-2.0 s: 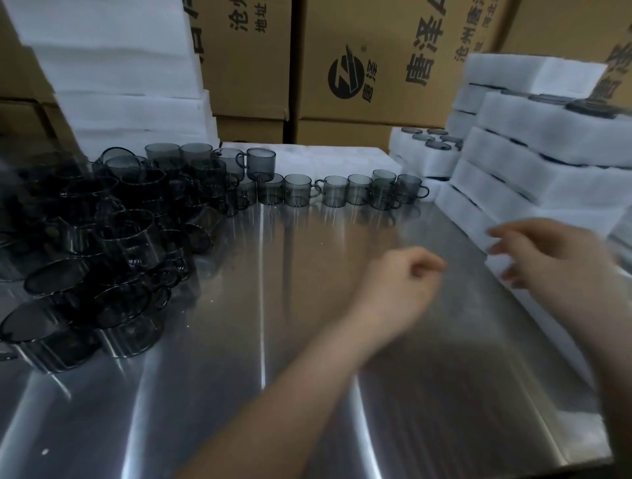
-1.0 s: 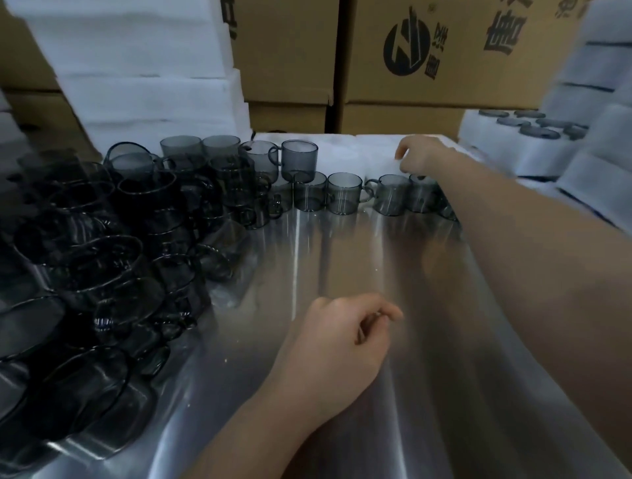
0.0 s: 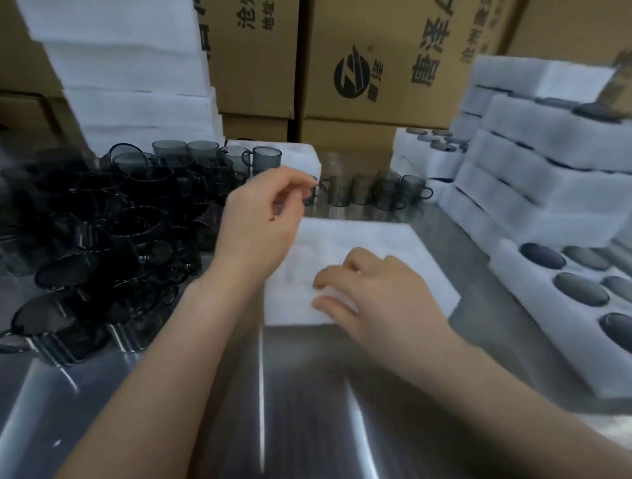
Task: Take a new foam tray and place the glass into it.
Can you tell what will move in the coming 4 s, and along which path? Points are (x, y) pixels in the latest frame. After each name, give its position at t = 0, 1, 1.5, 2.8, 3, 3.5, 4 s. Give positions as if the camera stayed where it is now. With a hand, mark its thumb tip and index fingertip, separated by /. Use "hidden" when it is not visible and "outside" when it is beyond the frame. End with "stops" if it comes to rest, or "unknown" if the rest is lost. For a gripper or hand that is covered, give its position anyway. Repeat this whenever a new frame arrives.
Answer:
white foam tray with six pockets: (355, 272) (347, 308) (343, 308) (342, 316) stops
small smoky glass mug: (340, 191) (339, 191) (355, 190) (318, 213) (328, 222) (325, 212) (324, 216)
left hand: (295, 190)/(316, 181) (334, 259)/(327, 248) (327, 259)/(316, 255) (337, 238)/(325, 201) (340, 253)/(334, 206) (349, 244)/(336, 190) (344, 241)/(338, 209)
right hand: (317, 312)/(323, 294) (346, 195)/(344, 191) (359, 185)/(355, 187) (316, 237)/(331, 202) (312, 230)/(344, 211) (347, 194)/(338, 197) (316, 236)/(336, 212)

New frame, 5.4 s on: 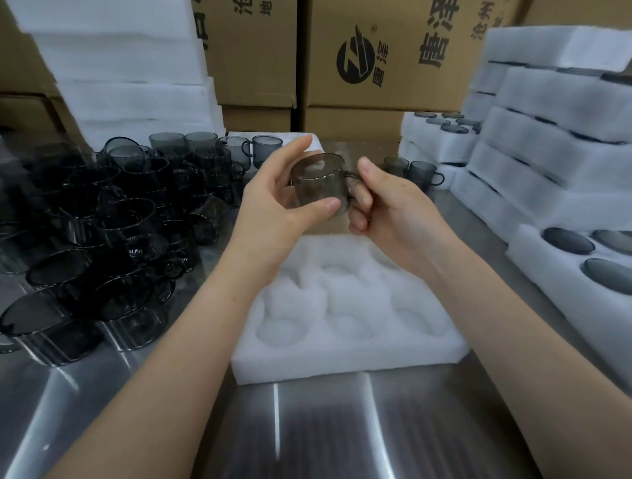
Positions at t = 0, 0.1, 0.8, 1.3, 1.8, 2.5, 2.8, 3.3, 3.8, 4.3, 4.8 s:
small smoky glass mug: (320, 184) (323, 183) (310, 174) (326, 191) (344, 191) (347, 199) (343, 185) (344, 201) (345, 203) (349, 198) (339, 201)
left hand: (333, 209)/(311, 146) (336, 217)/(315, 143) (319, 188)/(289, 154) (338, 216)/(328, 161) (347, 222)/(342, 150) (354, 220)/(322, 138) (345, 182)/(352, 171) (352, 231)/(338, 148) (362, 233)/(357, 143) (365, 237)/(345, 127) (354, 229)/(338, 149)
right hand: (358, 161)/(370, 205) (354, 165)/(375, 211) (350, 178)/(343, 179) (342, 193)/(336, 160) (368, 161)/(345, 165) (366, 158)/(339, 161) (346, 179)/(336, 151) (318, 199)/(324, 162) (360, 158)/(330, 155) (361, 155)/(314, 176) (344, 168)/(342, 190)

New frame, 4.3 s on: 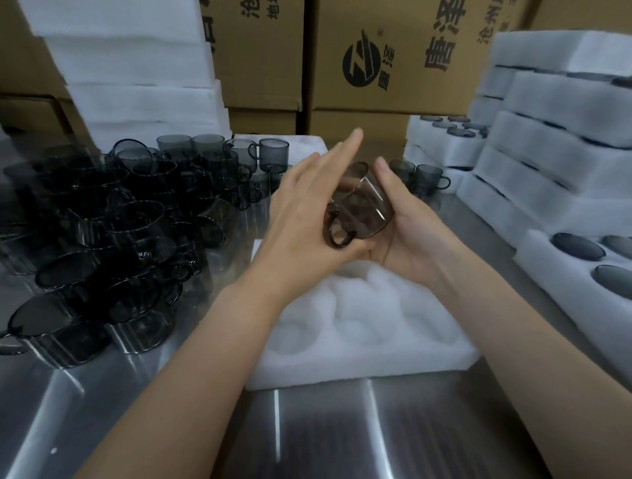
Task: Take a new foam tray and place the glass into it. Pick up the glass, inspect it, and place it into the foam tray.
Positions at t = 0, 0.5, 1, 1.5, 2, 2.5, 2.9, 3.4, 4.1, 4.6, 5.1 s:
small smoky glass mug: (358, 202) (349, 205) (365, 208) (353, 204) (355, 203) (341, 211) (300, 240) (288, 247) (286, 266) (296, 266) (296, 266)
small smoky glass mug: (217, 222) (217, 222) (217, 222) (217, 222) (217, 222) (217, 222) (217, 222) (217, 222) (217, 222) (216, 215) (235, 211)
left hand: (375, 241)/(356, 131) (363, 233)/(347, 153) (378, 242)/(379, 143) (368, 225)/(355, 155) (369, 232)/(359, 142) (285, 218)/(295, 219) (277, 233)/(291, 228) (265, 225)/(285, 234) (273, 229)/(291, 227) unknown
right hand: (371, 159)/(324, 180) (355, 172)/(352, 194) (367, 163)/(315, 183) (362, 175)/(363, 173) (367, 169)/(351, 171) (348, 198)/(340, 177) (287, 243)/(298, 209) (258, 258)/(272, 223) (261, 273)/(278, 256) (212, 218)/(229, 190) (232, 218)/(241, 200)

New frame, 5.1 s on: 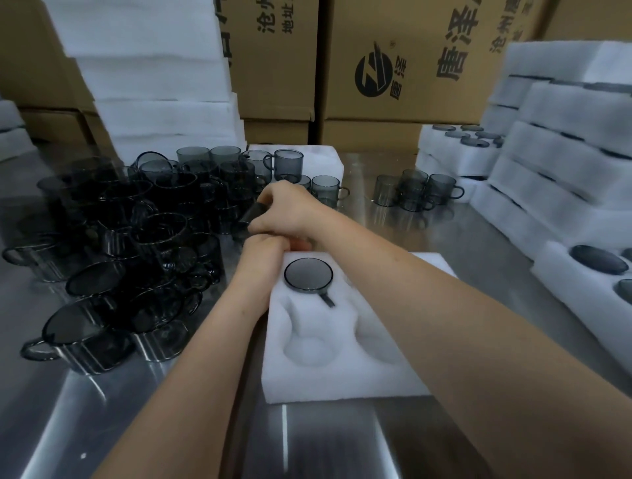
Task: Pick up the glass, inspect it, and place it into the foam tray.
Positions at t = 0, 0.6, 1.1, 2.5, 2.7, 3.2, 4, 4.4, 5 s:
small smoky glass mug: (252, 221) (324, 211) (328, 211) (343, 219) (347, 225) (338, 208) (349, 225) (338, 211) (349, 225)
left hand: (290, 245)/(295, 240) (348, 219)/(321, 186) (358, 238)/(323, 187) (353, 247)/(349, 189) (354, 258)/(360, 201) (354, 241)/(329, 187) (354, 254)/(354, 194) (350, 244)/(340, 191) (357, 256)/(353, 196)
right hand: (249, 228)/(257, 211) (337, 228)/(331, 200) (341, 221)/(337, 194) (336, 237)/(358, 212) (343, 204)/(372, 211) (362, 195)/(333, 202) (342, 201)/(372, 208) (364, 206)/(343, 190) (363, 186)/(378, 208)

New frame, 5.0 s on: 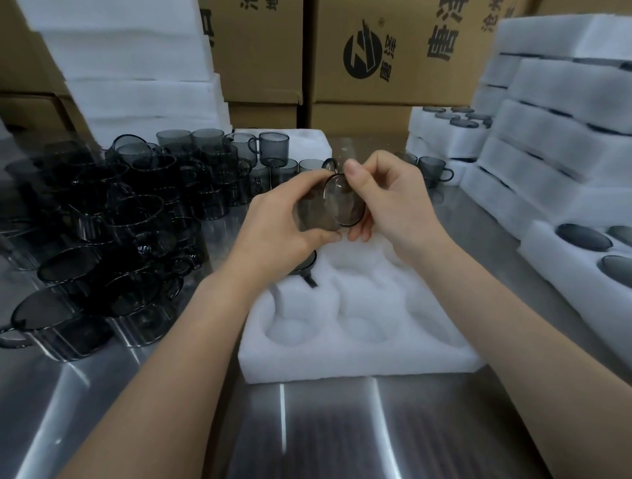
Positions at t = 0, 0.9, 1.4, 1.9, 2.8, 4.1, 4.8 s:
small smoky glass mug: (331, 203) (320, 196) (319, 173) (306, 171) (343, 184) (350, 177) (342, 189)
left hand: (341, 236)/(335, 175) (321, 170)/(334, 183) (332, 195)/(296, 131) (318, 169)/(292, 134) (366, 207)/(349, 136) (348, 213)/(342, 148) (363, 211)/(344, 135)
right hand: (345, 164)/(360, 187) (336, 181)/(329, 179) (343, 161)/(357, 201) (339, 179)/(336, 190) (356, 152)/(333, 145) (373, 143)/(337, 165) (354, 154)/(335, 164)

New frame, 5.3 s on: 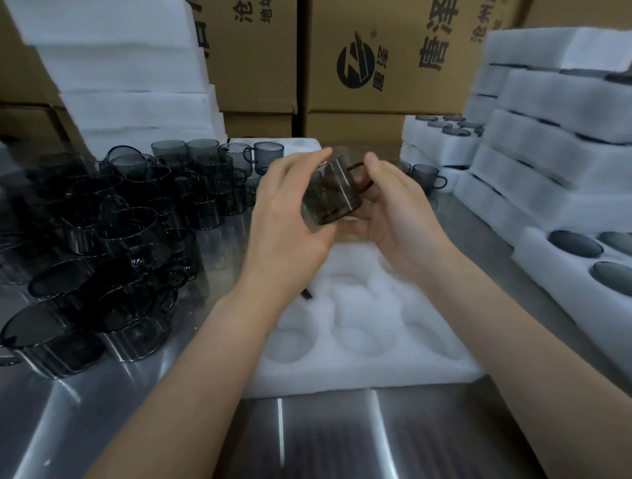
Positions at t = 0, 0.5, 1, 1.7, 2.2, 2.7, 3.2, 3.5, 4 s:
small smoky glass mug: (331, 192) (326, 189) (332, 194) (329, 198) (328, 211) (330, 211) (351, 245) (349, 255) (348, 261)
left hand: (329, 218)/(325, 153) (321, 221)/(326, 157) (342, 201)/(318, 155) (354, 209)/(320, 157) (313, 172)/(331, 183) (297, 171)/(304, 142) (289, 225)/(304, 229) (287, 231)/(300, 234) (287, 230)/(299, 235)
right hand: (360, 158)/(353, 184) (366, 155)/(356, 191) (370, 157)/(355, 177) (354, 164)/(326, 168) (336, 180)/(322, 189) (344, 215)/(307, 182) (354, 265)/(330, 221) (344, 276)/(324, 240) (343, 281)/(314, 252)

